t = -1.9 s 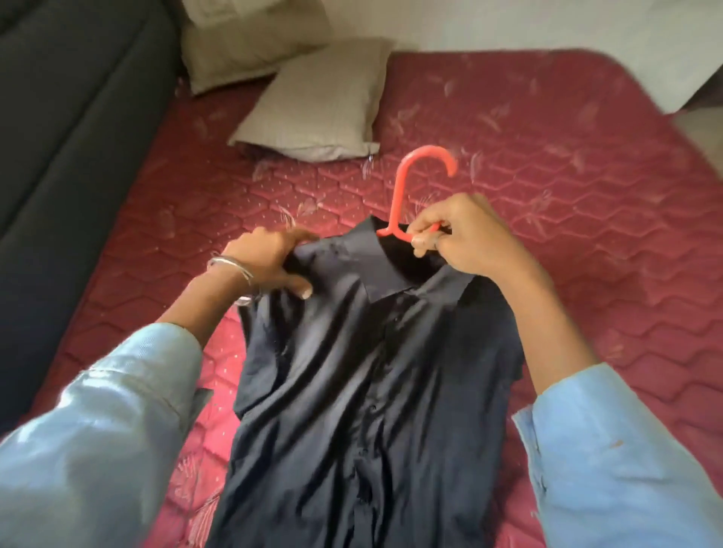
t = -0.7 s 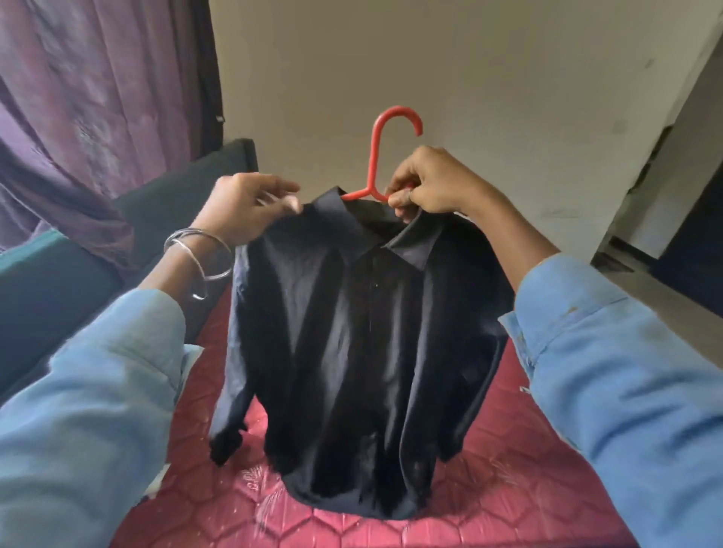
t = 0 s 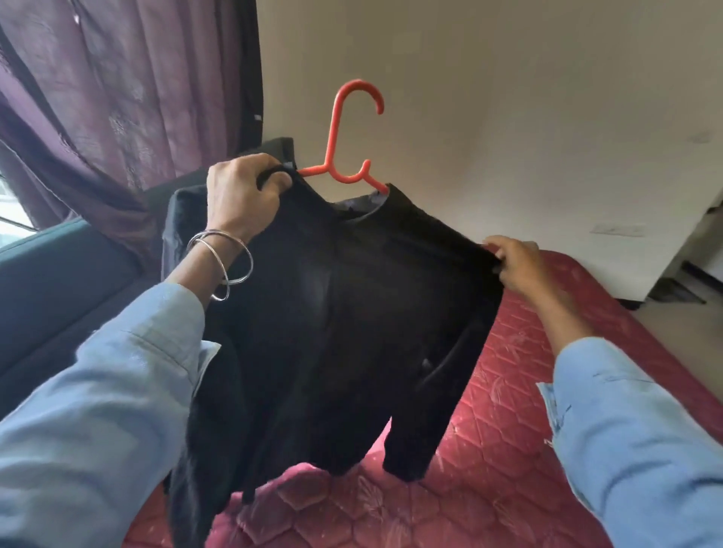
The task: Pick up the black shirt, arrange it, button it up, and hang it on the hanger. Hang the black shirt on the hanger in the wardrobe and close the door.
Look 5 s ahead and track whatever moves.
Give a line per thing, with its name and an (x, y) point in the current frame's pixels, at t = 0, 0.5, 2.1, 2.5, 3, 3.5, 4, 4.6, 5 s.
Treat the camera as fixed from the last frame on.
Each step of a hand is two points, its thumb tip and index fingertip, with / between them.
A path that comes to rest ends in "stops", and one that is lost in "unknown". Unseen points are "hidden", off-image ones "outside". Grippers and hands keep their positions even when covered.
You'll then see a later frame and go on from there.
black button-up shirt: (328, 339) (338, 323) hidden hidden hidden hidden hidden hidden hidden
left hand: (285, 171)/(284, 166) (302, 167)/(302, 164) unknown
right hand: (502, 275)/(482, 247) (363, 187)/(361, 153) unknown

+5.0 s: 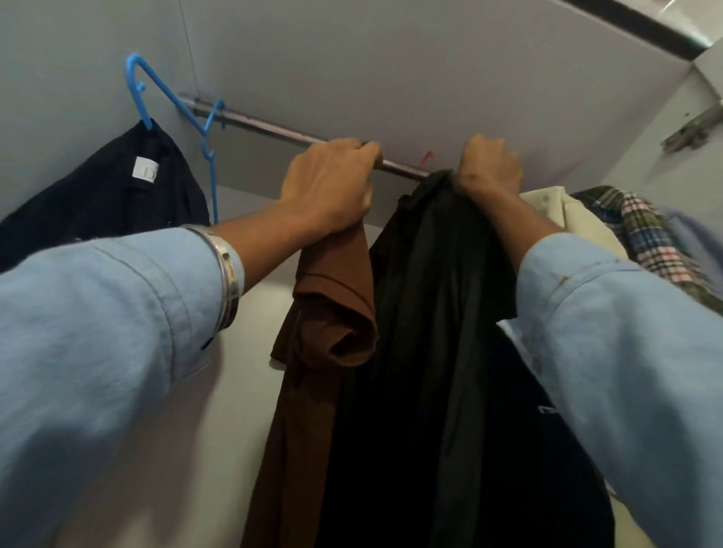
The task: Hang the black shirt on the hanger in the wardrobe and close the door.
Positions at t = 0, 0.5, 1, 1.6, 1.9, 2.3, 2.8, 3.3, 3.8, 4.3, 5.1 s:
black button-up shirt: (446, 390) (513, 425) outside hidden hidden hidden hidden hidden hidden hidden hidden
red plastic hanger: (425, 162) (448, 177) hidden hidden hidden hidden hidden hidden hidden hidden hidden
brown short-sleeved shirt: (311, 379) (346, 406) outside hidden hidden hidden hidden hidden hidden hidden hidden
left hand: (367, 172)/(376, 154) (391, 231)/(403, 167) (420, 300)/(426, 280) unknown
right hand: (476, 165)/(480, 154) (499, 188)/(528, 164) outside/(695, 368) unknown

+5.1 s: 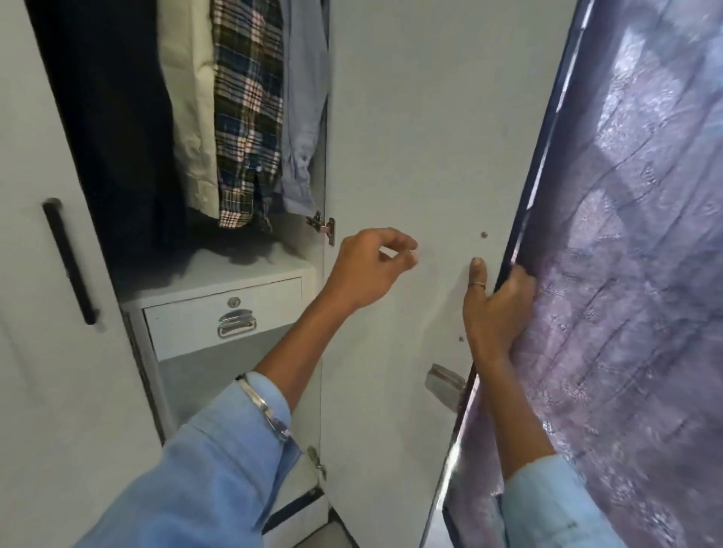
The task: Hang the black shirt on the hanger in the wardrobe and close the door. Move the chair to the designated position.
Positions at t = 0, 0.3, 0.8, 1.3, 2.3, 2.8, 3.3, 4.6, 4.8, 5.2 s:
right wardrobe door: (424, 260) (404, 282) (268, 228) (240, 212) (241, 206) (269, 368) stops
left hand: (415, 253)/(417, 247) (427, 217)/(418, 202) (183, 189)/(175, 183) (80, 243)/(77, 243) (84, 237)/(81, 261) (89, 278)/(87, 276) outside unknown
right hand: (478, 260)/(494, 266) (485, 262)/(466, 285) (201, 255)/(226, 230) (113, 231)/(128, 206) (104, 221)/(114, 191) (119, 235)/(123, 186) outside unknown

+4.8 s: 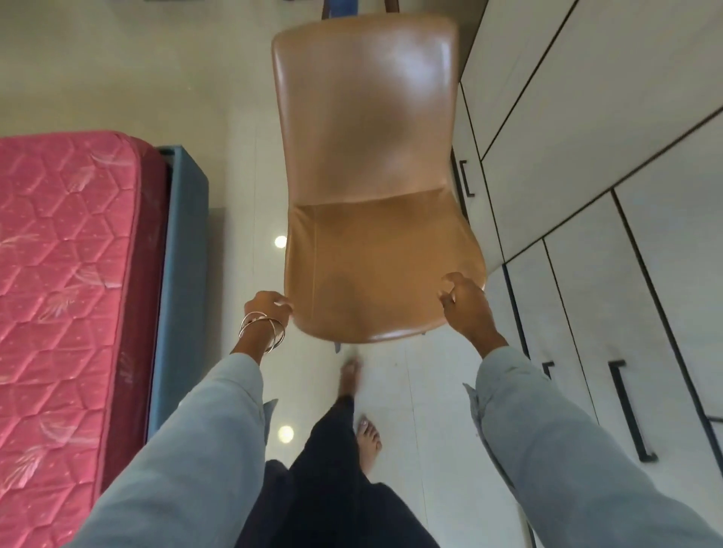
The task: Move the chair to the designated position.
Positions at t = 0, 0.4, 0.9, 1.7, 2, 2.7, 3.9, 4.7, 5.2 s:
brown leather chair: (373, 201) (369, 197) (370, 213) (387, 216) (415, 224) (473, 427) outside outside outside
left hand: (284, 316)/(295, 310) (292, 216)/(294, 216) (295, 225)/(291, 237) (298, 225)/(292, 234) (310, 207)/(307, 212) (412, 302)/(411, 298) outside outside outside
right hand: (441, 295)/(445, 283) (436, 212)/(444, 204) (440, 209)/(458, 212) (471, 238)/(483, 249) (492, 279)/(500, 295) outside outside outside outside

